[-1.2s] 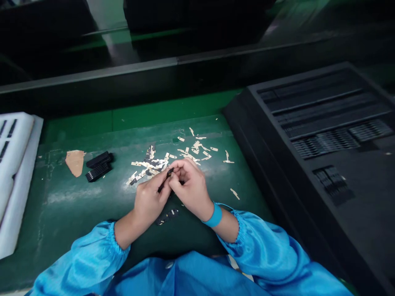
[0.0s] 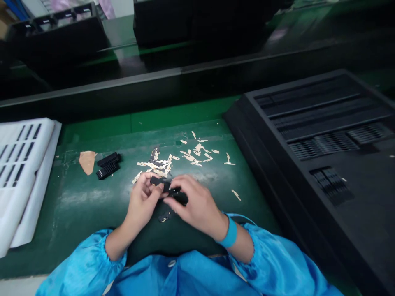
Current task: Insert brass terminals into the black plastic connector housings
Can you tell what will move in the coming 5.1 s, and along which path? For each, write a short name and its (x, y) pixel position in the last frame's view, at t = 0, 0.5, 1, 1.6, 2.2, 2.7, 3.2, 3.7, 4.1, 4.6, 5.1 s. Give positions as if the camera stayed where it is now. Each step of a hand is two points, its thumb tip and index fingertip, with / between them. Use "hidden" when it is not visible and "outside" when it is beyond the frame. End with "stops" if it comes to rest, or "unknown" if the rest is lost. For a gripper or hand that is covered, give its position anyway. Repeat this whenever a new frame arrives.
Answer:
black plastic connector housing: (162, 184) (170, 214) stops
small black and brass terminal strip: hidden hidden (161, 152) (177, 163) (176, 164) (171, 152) (179, 160) stops
left hand: (165, 185)/(161, 182) (170, 160)/(164, 160) (164, 151)/(162, 153) (180, 167)/(180, 170) (174, 167)/(178, 168) (174, 157)/(169, 157) (180, 167)/(177, 158) (172, 161)/(172, 162) (173, 167)/(178, 165) (172, 164)/(175, 163) (175, 167)/(178, 165)
right hand: (169, 195)/(170, 189) (173, 224)/(175, 221) (179, 156)/(176, 154) (180, 157)/(176, 156) (180, 163)/(176, 167) (200, 150)/(195, 148) (185, 159)/(180, 163) (185, 161)/(180, 161) (182, 164)/(177, 166) (191, 159)/(186, 163) (184, 164)/(176, 165)

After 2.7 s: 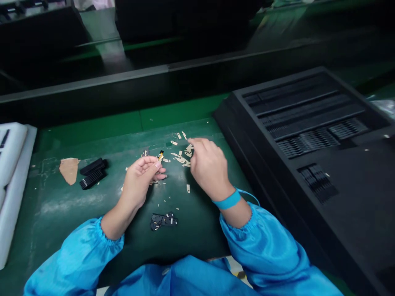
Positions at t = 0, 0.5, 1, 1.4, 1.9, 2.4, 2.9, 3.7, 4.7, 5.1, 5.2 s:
black plastic connector housing: hidden hidden hidden hidden hidden hidden hidden hidden (90, 167) (81, 155) (124, 158)
small black and brass terminal strip: (160, 156) (169, 164) (167, 164) (169, 167) (166, 167) (169, 167) (169, 166) (168, 169) (170, 169) (170, 165) (172, 166)
left hand: (164, 162)/(159, 162) (171, 171)/(167, 162) (162, 165)/(163, 166) (164, 172)/(169, 170) (162, 169)/(165, 167) (165, 172)/(169, 170) (163, 170)/(165, 167) (162, 183)/(172, 179) (84, 171)/(83, 169) (92, 159)/(89, 159) (124, 162)/(121, 160)
right hand: (191, 152)/(186, 150) (176, 163)/(171, 167) (175, 165)/(171, 166) (173, 168)/(168, 171) (182, 162)/(177, 167) (175, 168)/(167, 170) (177, 164)/(174, 169) (168, 171)/(172, 181) (169, 171)/(171, 177) (171, 167)/(172, 172) (171, 166)/(173, 170)

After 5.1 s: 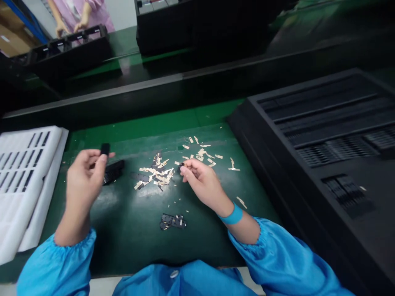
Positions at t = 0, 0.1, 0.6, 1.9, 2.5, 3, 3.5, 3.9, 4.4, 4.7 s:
black plastic connector housing: (105, 153) (140, 158) (181, 169) (181, 169) (181, 169) (182, 169) (183, 170) (183, 170) (180, 171) (178, 173)
left hand: (113, 157)/(110, 157) (140, 161)/(137, 160) (183, 174)/(181, 165) (183, 174)/(182, 167) (184, 174)/(182, 167) (184, 175)/(182, 168) (185, 177)/(184, 169) (183, 176)/(180, 168) stops
right hand: (182, 169)/(183, 174) (183, 168)/(185, 173) (186, 168)/(187, 173) (186, 170)/(187, 174) (185, 170)/(186, 174) (185, 171)/(186, 174) (187, 172)/(189, 176) (183, 171)/(192, 174) (184, 173)/(182, 172) (185, 174)/(178, 174)

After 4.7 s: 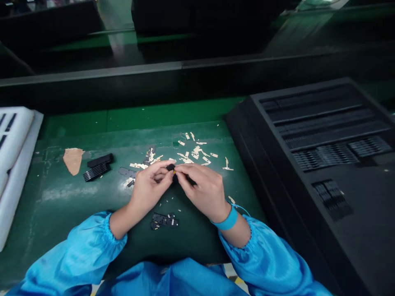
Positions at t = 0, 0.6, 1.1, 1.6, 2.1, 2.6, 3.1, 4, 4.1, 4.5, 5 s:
left hand: (174, 174)/(174, 164) (171, 173)/(171, 166) (172, 174)/(171, 169) (171, 175)/(173, 168) (171, 174)/(173, 169) (171, 175)/(175, 168) (171, 177)/(176, 171) (173, 174)/(175, 169) (174, 175)/(176, 170) (172, 166)/(168, 165) (171, 163)/(168, 160)
right hand: (180, 172)/(172, 172) (180, 174)/(173, 173) (180, 173)/(174, 174) (181, 173)/(176, 175) (180, 174)/(175, 177) (180, 174)/(176, 179) (183, 174)/(179, 181) (185, 174)/(178, 172) (187, 173)/(179, 171) (179, 173)/(176, 171) (181, 169)/(182, 167)

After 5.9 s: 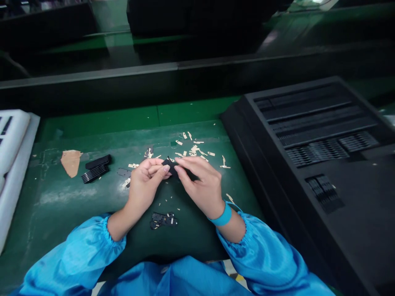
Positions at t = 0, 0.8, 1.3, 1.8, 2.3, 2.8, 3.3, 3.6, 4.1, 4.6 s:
black plastic connector housing: (170, 166) (169, 170) (169, 171) (162, 166) (168, 172) stops
left hand: (169, 166)/(164, 163) (168, 168)/(164, 159) (168, 165)/(168, 155) (172, 168)/(172, 161) (168, 177)/(176, 169) (169, 176)/(176, 167) (172, 174)/(176, 170) (171, 174)/(177, 169) (169, 174)/(174, 176) (169, 173)/(173, 177)
right hand: (179, 167)/(171, 161) (178, 171)/(171, 165) (173, 175)/(173, 158) (170, 177)/(167, 174) (176, 172)/(173, 176) (179, 174)/(179, 176) (170, 168)/(168, 163) stops

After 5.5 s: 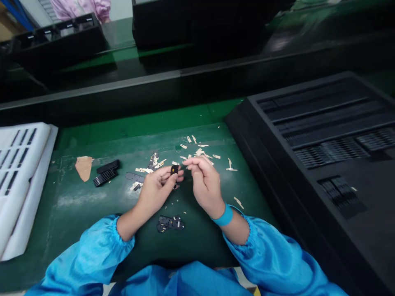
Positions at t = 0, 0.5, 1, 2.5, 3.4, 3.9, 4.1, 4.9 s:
black plastic connector housing: (175, 173) (177, 174) (179, 175) (166, 224) (168, 231) stops
black plastic connector housing: hidden hidden hidden hidden (133, 185) (143, 187) (143, 181) hidden
left hand: (180, 174)/(182, 170) (181, 177)/(186, 178) (177, 180)/(181, 185) (159, 233)/(156, 217) (139, 184)/(133, 192) (143, 189)/(142, 180) (143, 189)/(144, 179) (158, 184)/(157, 185)
right hand: (193, 167)/(184, 166) (179, 172)/(178, 169) (178, 175)/(180, 173) (184, 224)/(174, 234) (166, 228)/(170, 224) (163, 190)/(163, 189) (164, 187)/(165, 189) (164, 186)/(159, 187)

